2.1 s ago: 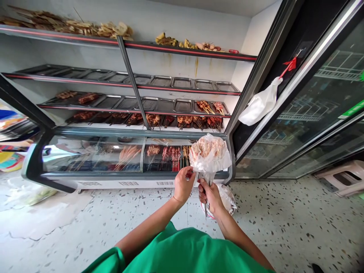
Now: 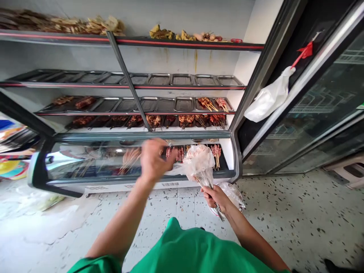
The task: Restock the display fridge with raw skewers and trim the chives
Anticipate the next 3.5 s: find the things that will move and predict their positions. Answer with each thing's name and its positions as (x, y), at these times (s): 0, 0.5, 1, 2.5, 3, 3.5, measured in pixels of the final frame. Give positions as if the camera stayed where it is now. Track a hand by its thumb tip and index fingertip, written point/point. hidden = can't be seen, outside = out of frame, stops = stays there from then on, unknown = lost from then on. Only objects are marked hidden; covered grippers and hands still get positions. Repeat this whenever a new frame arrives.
bunch of raw meat pieces on metal skewers: (203, 173) hidden hidden (178, 188) (177, 185) (176, 180)
thin translucent white plastic bag: (198, 162) hidden hidden (168, 172) (166, 168) (156, 163)
sliding glass freezer lid: (130, 160) (112, 175) (99, 186) (99, 159) stops
left hand: (176, 156)/(168, 149) (157, 181)/(153, 173) (122, 201)/(117, 188) unknown

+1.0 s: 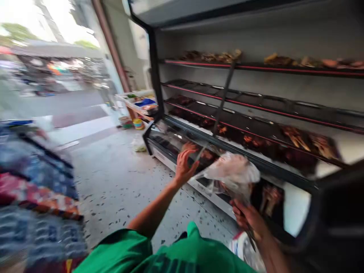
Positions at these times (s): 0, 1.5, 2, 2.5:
bunch of raw meat pieces on metal skewers: hidden (241, 190) (244, 186) (243, 182)
thin translucent white plastic bag: hidden (236, 170) (238, 165) (218, 158)
sliding glass freezer lid: (183, 149) (196, 133) stops

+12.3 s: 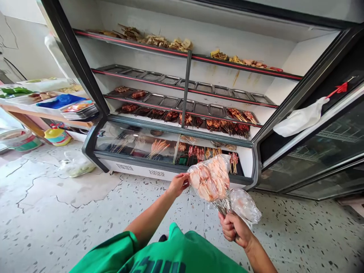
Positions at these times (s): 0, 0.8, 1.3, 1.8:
bunch of raw chicken wing skewers: (214, 186) (189, 165) (185, 156) (179, 150)
clear plastic bag: (209, 177) (184, 160) (181, 152) (177, 146)
right hand: (224, 224)/(225, 220) (197, 191)/(198, 189) (190, 180)/(191, 177) (189, 173)/(189, 172)

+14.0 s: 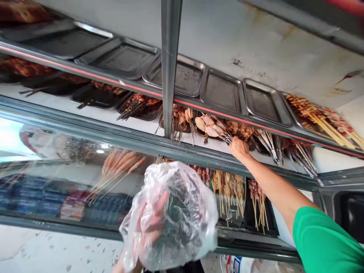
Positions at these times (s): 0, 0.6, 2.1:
clear plastic bag: (171, 215) (185, 186) (178, 213)
left hand: (149, 201)/(161, 191) (163, 181)/(175, 177) (152, 215)/(152, 189)
right hand: (233, 144)/(234, 142) (212, 164)/(209, 152) (174, 125)/(181, 131)

